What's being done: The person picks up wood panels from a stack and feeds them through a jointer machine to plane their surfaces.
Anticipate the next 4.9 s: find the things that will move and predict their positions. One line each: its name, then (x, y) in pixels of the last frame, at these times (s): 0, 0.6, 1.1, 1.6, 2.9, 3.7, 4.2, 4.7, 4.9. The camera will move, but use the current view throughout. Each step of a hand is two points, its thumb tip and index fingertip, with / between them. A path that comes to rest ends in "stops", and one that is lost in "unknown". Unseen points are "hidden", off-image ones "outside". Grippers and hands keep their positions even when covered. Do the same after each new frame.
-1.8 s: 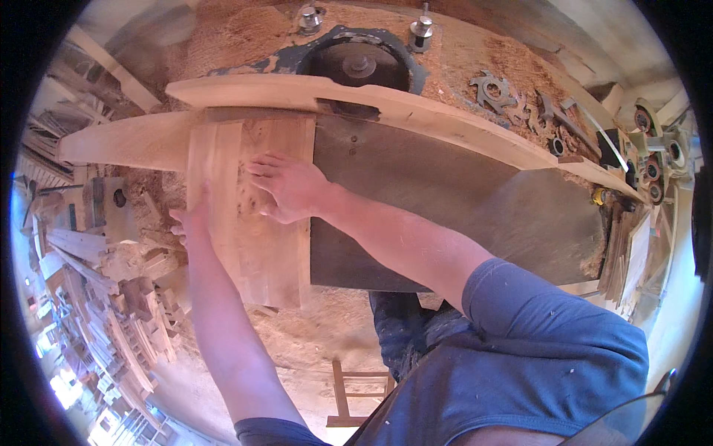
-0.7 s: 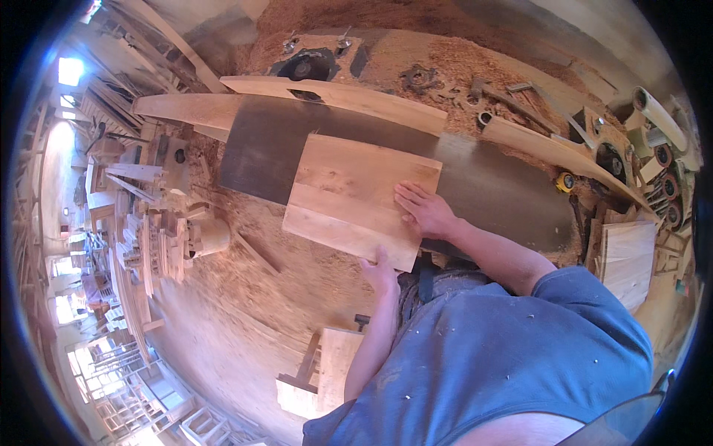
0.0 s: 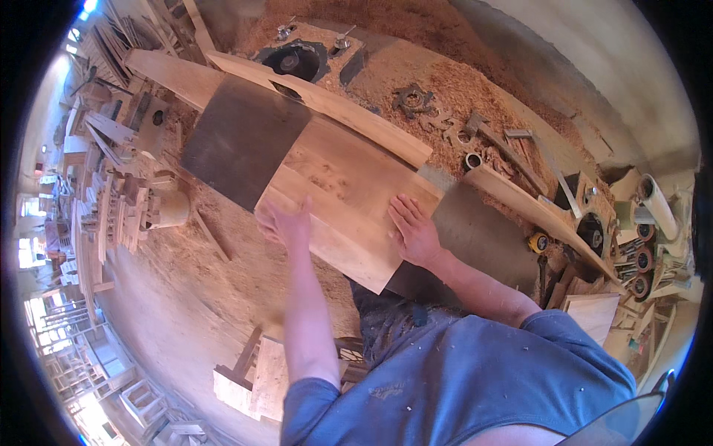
knotty wooden panel: (348, 198) (346, 188) (347, 191) (333, 183) (301, 163) (281, 153) (268, 147) (255, 139) (249, 138)
left hand: (306, 202)/(266, 203) (307, 166)/(262, 162) (307, 149)/(262, 154) (297, 145)/(253, 149) unknown
right hand: (394, 234)/(392, 208) (384, 219)/(384, 192) (381, 223)/(383, 196) (367, 215)/(369, 188) (334, 197)/(337, 168) (300, 179)/(306, 150) (280, 166)/(288, 140) (259, 152)/(268, 129) (252, 147)/(262, 125)

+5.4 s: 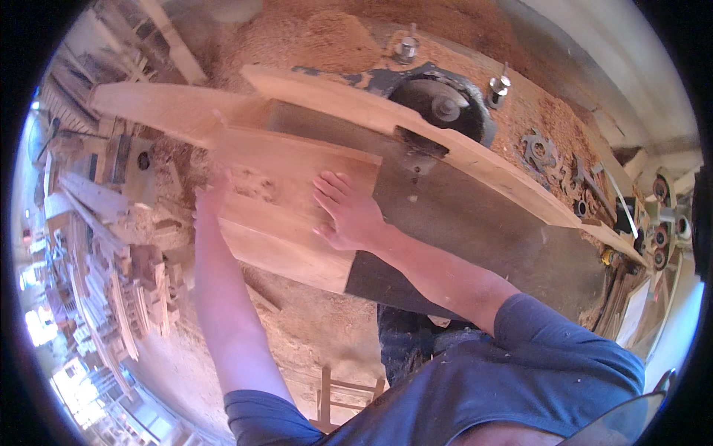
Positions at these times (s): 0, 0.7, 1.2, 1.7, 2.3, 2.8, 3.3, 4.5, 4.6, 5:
knotty wooden panel: (290, 203) (345, 361) (482, 363) (503, 365) (536, 366) (533, 357) (434, 302) (494, 261) stops
left hand: (227, 174)/(197, 187) (236, 408)/(227, 386) (348, 394)/(342, 366) (386, 428)/(370, 410) (519, 395)/(505, 396) (522, 385)/(503, 389) (384, 358)/(387, 344) (443, 227)/(384, 239) (438, 220)/(377, 233) unknown
right hand: (321, 227)/(320, 192) (434, 335)/(430, 315) (552, 352)/(561, 349) (554, 331)/(555, 330) (557, 342)/(561, 339) (561, 307)/(574, 282) (526, 320)/(525, 305) (525, 282)/(528, 264) (523, 280)/(526, 262) (518, 280)/(522, 259)

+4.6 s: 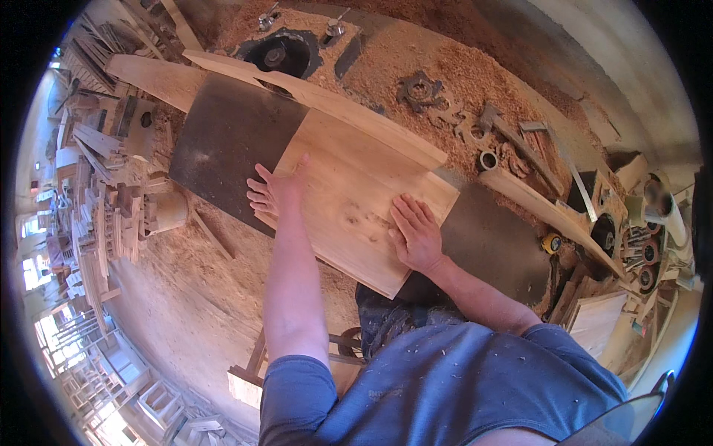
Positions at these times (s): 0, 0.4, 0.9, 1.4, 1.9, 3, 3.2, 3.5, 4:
knotty wooden panel: (356, 198) (348, 196) (329, 186) (312, 180) (297, 169) (253, 148) (236, 136) (242, 143) (228, 133)
right hand: (396, 233)/(395, 210) (388, 232)/(387, 205) (365, 227)/(367, 191) (346, 217)/(349, 181) (324, 208)/(328, 171) (259, 173)/(265, 136) (250, 167)/(256, 132) (240, 161)/(246, 126) (220, 148)/(226, 117)

